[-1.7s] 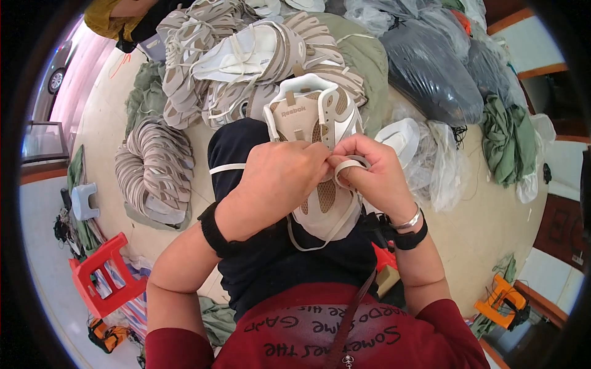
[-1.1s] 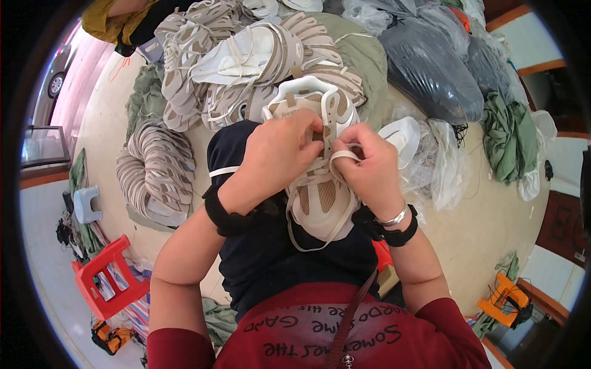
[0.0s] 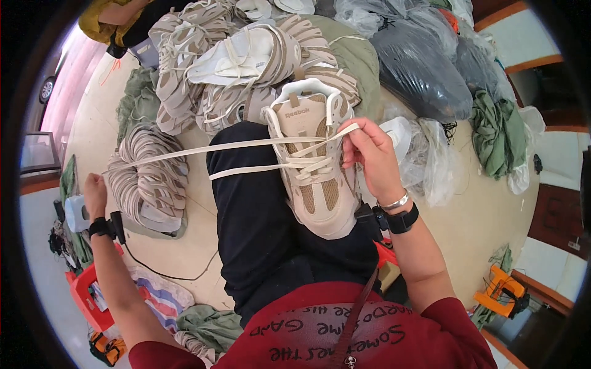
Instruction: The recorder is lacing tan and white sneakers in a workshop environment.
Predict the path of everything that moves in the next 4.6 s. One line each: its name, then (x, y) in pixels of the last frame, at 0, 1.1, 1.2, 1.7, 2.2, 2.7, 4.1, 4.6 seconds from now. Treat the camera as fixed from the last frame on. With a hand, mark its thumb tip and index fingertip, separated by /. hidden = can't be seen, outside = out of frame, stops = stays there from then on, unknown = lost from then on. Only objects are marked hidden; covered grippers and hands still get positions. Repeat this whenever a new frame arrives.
tan and white sneaker upper: (312, 161) (329, 159) (314, 161) (312, 155) (305, 152) (315, 154) (310, 166) (312, 158)
flat cream shoelace: (305, 155) (324, 153) (309, 158) (294, 153) (297, 150) (319, 157) (299, 171) (300, 166)
left hand: (98, 175)/(97, 178) (112, 61)/(116, 53) (202, 84)/(208, 83) (167, 195)/(164, 200) (106, 246)/(103, 243) (124, 273)/(126, 271) (275, 174)/(275, 163) (285, 166)/(280, 165)
right hand: (355, 127)/(341, 131) (337, 152)/(335, 133) (341, 155)/(337, 134) (335, 147)/(330, 131) (329, 145)/(324, 133) (322, 172)/(309, 157) (316, 166)/(308, 158) (314, 164)/(309, 156)

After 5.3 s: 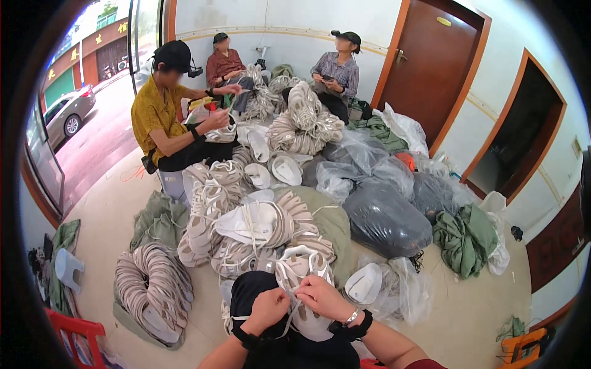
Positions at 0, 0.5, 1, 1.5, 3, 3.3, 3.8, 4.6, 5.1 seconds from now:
flat cream shoelace: (294, 297) (297, 297) (295, 293) (294, 295) (293, 293) (292, 293) (298, 287) stops
left hand: (288, 298)/(284, 300) (291, 297)/(290, 299) (290, 299)/(286, 279) (289, 304)/(290, 289) (287, 299)/(289, 288) (286, 298)/(288, 288) (283, 293)/(287, 280) (288, 290)/(286, 294) (261, 294)/(260, 299)
right hand: (299, 297)/(300, 294) (299, 296)/(302, 294) (300, 297)/(301, 293) (298, 297)/(299, 294) (295, 296)/(297, 293) (296, 295)/(297, 292) (313, 276)/(313, 278) (442, 230)/(437, 226) (368, 272)/(367, 262)

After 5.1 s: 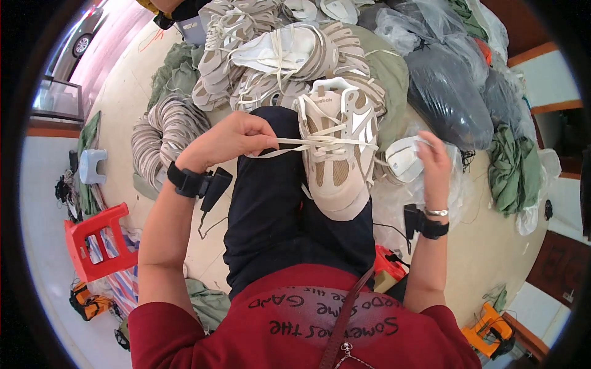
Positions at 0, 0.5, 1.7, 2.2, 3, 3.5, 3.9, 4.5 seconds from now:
flat cream shoelace: (325, 142) (324, 142) (334, 142) (335, 141) (335, 142) (337, 142) (349, 140) (370, 128)
left hand: (275, 144)/(272, 150) (262, 155)/(264, 156) (309, 144)/(310, 133) (308, 142)/(307, 134) (303, 147)/(310, 126) (304, 130)/(314, 118) (322, 134)/(334, 132) (368, 137)/(358, 141)
right hand: (421, 147)/(423, 135) (384, 134)/(386, 135) (495, 149)/(492, 150) (490, 145)/(488, 146) (496, 150)/(494, 151) (506, 155)/(511, 145) (529, 153)/(534, 136) (493, 142)/(512, 123)

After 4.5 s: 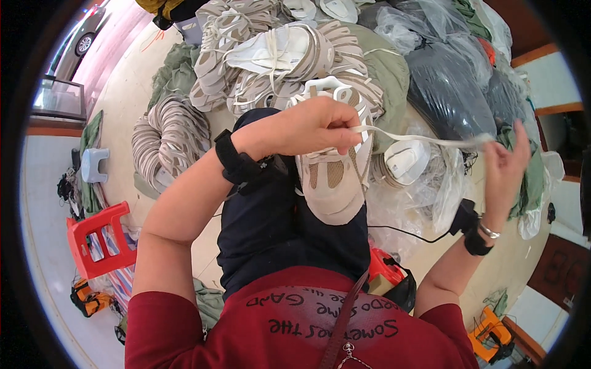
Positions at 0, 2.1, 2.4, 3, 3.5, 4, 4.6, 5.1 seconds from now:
flat cream shoelace: (362, 130) (315, 179) (311, 178) (332, 182) (328, 187) (336, 175) (343, 163) (345, 163)
left hand: (358, 140)/(349, 143) (307, 190)/(313, 185) (302, 191)/(307, 188) (326, 199)/(322, 193) (322, 204)/(318, 194) (322, 174)/(322, 167) (330, 145)/(328, 135) (328, 147)/(330, 139)
right hand: (495, 145)/(515, 124) (325, 188)/(310, 155) (322, 185)/(318, 162) (330, 194)/(336, 193) (334, 195)/(336, 189) (349, 169)/(351, 166) (349, 142)/(356, 142) (349, 141)/(354, 139)

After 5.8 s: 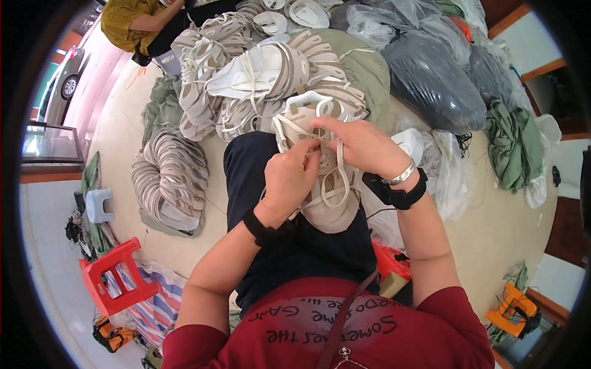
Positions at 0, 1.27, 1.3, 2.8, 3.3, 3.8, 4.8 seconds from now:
flat cream shoelace: (332, 171) (316, 158) (313, 156) (305, 143) (304, 153) (309, 155) (313, 152)
left hand: (316, 153)/(316, 143) (289, 151)/(286, 146) (269, 153)/(265, 149) (206, 147)/(217, 152) (174, 182)/(176, 176) (287, 168)/(284, 150) (282, 153)/(280, 151)
right hand: (335, 143)/(318, 123) (334, 144)/(331, 134) (335, 143)/(332, 134) (341, 123)/(334, 135) (340, 135)/(334, 142) (342, 142)/(339, 138) (343, 145)/(341, 139)

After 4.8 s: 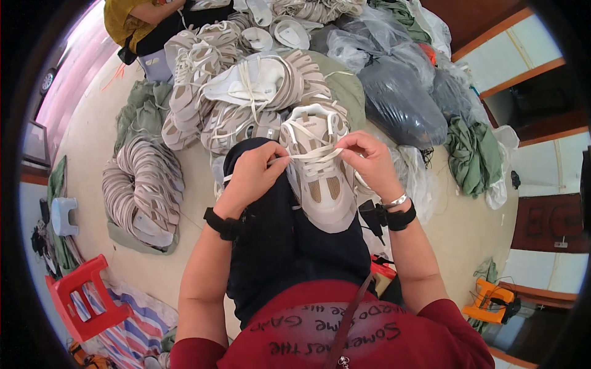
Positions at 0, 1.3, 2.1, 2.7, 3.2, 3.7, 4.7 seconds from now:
tan and white sneaker upper: (319, 168) (316, 169) (317, 169) (316, 170) (316, 170) (317, 170) (340, 154)
flat cream shoelace: (316, 158) (314, 158) (310, 160) (310, 162) (310, 161) (308, 161) (282, 215)
left hand: (285, 159)/(281, 157) (287, 161)/(282, 163) (215, 180)/(211, 185) (278, 157)/(270, 167) (287, 153)/(277, 157) (247, 177)/(245, 180) (122, 274)/(119, 278)
right hand: (344, 151)/(342, 146) (339, 143)/(331, 147) (338, 158)/(332, 139) (334, 156)/(328, 143) (334, 156)/(328, 144) (332, 156)/(327, 146) (325, 215)/(307, 203)

